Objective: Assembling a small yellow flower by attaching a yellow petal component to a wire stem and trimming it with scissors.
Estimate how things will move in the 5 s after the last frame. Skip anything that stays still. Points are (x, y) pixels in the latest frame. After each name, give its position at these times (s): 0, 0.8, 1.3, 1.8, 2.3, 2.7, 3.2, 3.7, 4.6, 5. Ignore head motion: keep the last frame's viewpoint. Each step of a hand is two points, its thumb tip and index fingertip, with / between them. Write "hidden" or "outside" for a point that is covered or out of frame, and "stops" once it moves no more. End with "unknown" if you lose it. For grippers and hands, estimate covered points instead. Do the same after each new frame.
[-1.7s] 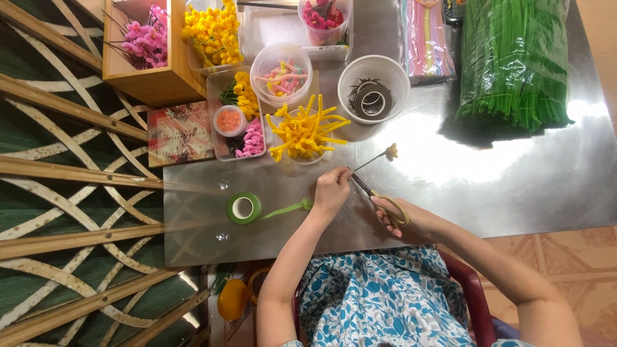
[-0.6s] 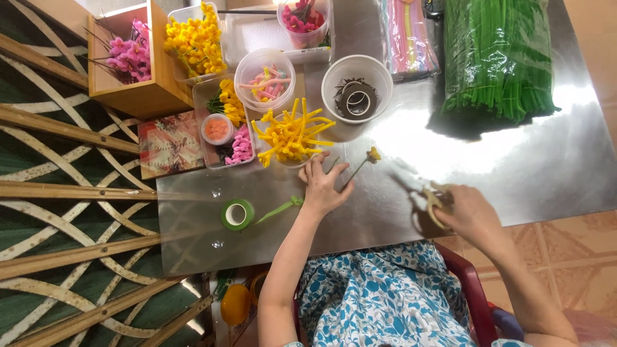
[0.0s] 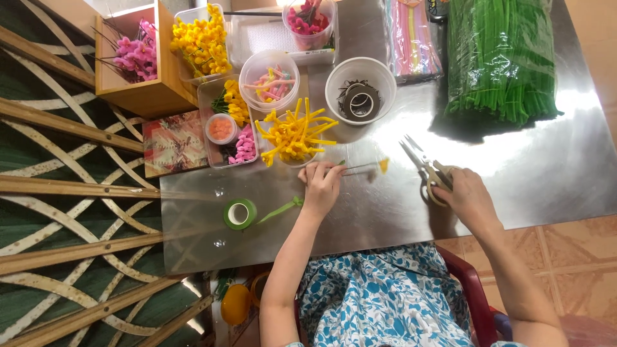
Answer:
beige-handled scissors: (428, 169) (418, 142) stops
yellow flower with wrapped stem: (371, 166) (358, 155) (374, 158) (383, 159) (257, 111) (177, 37) (181, 44) stops
left hand: (341, 170)/(344, 168) (344, 169)/(347, 170) (358, 178)/(359, 176) (366, 181)/(363, 179) (274, 145)/(279, 154) (193, 69)/(189, 74) (220, 69)/(204, 60) (344, 171)/(339, 160) (367, 176)/(366, 174) (345, 167)/(346, 159)
right hand: (433, 190)/(451, 175) (413, 159)/(418, 148) (361, 168)/(358, 162) (363, 164)/(368, 166) (356, 171)/(354, 167) (355, 172)/(355, 169) (353, 171)/(353, 171) (353, 171)/(354, 169) (300, 130)/(298, 132) (297, 128)/(304, 128)

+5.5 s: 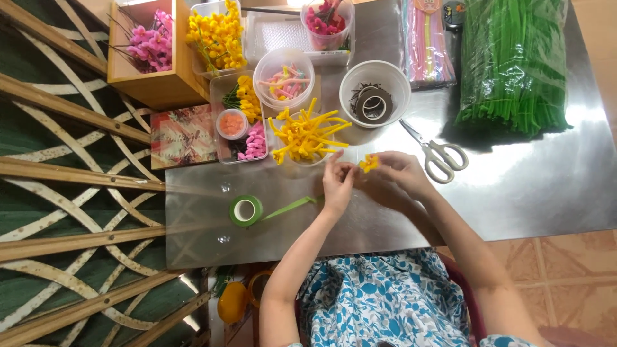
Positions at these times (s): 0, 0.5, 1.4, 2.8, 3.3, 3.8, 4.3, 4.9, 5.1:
yellow pipe-cleaner flower: (368, 164) (358, 166) (351, 153) stops
left hand: (356, 166)/(344, 149) (359, 169)/(358, 160) (352, 156)/(353, 161) stops
right hand: (374, 166)/(369, 154) (363, 169)/(362, 164) (357, 162)/(356, 156) (354, 160)/(361, 158) (350, 160)/(353, 160) (359, 158)/(357, 160) (356, 157)/(359, 161) (352, 160)/(351, 156) (357, 158)/(354, 155)

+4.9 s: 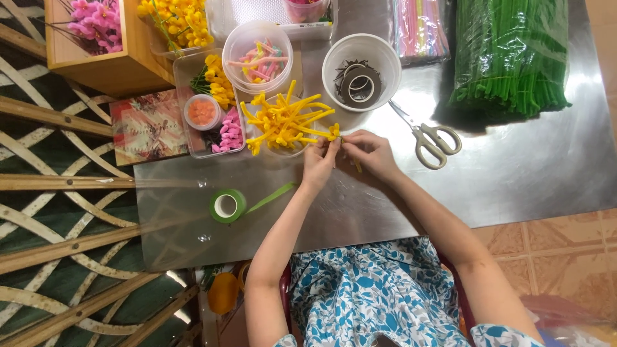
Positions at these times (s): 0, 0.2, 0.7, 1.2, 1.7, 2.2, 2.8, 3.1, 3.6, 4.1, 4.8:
yellow pipe-cleaner flower: (335, 135) (338, 136) (341, 135) (339, 136) (349, 146) (349, 139) (353, 137) (352, 137) (359, 137) (354, 141) (353, 135)
left hand: (339, 139)/(341, 144) (343, 140)/(342, 143) (344, 143)/(340, 144) (338, 142)/(339, 141) (350, 150)/(351, 145) (349, 147)/(346, 145) (352, 145)/(350, 142) (353, 145)/(352, 143) (356, 149)/(353, 143) (354, 152)/(354, 147) (352, 148)/(349, 143)
right hand: (341, 147)/(340, 142) (346, 143)/(343, 141) (343, 144)/(348, 143) (342, 150)/(345, 146) (353, 152)/(348, 146) (343, 148)/(344, 147) (349, 140)/(349, 143) (349, 141)/(350, 142) (350, 140)/(356, 143) (350, 149)/(352, 146) (348, 140)/(350, 145)

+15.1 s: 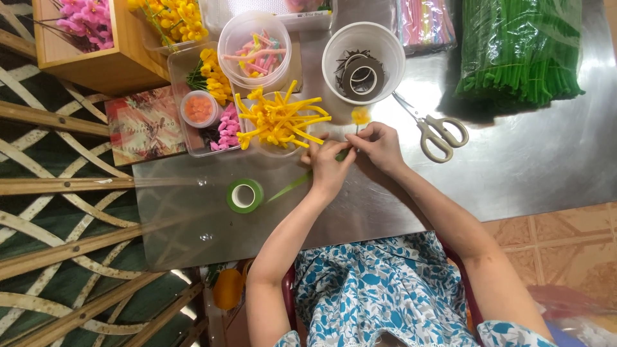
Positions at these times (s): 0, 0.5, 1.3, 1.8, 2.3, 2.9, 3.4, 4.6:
yellow pipe-cleaner flower: (360, 120) (342, 117) (365, 124) (347, 110) (358, 112) (350, 109) (343, 111) (385, 112)
right hand: (349, 134)/(358, 134) (347, 141)/(342, 133) (349, 136)/(351, 130) (346, 147)/(345, 128) (348, 140)/(344, 133) (350, 136)/(353, 131) (345, 144)/(344, 134) (350, 145)/(356, 133)

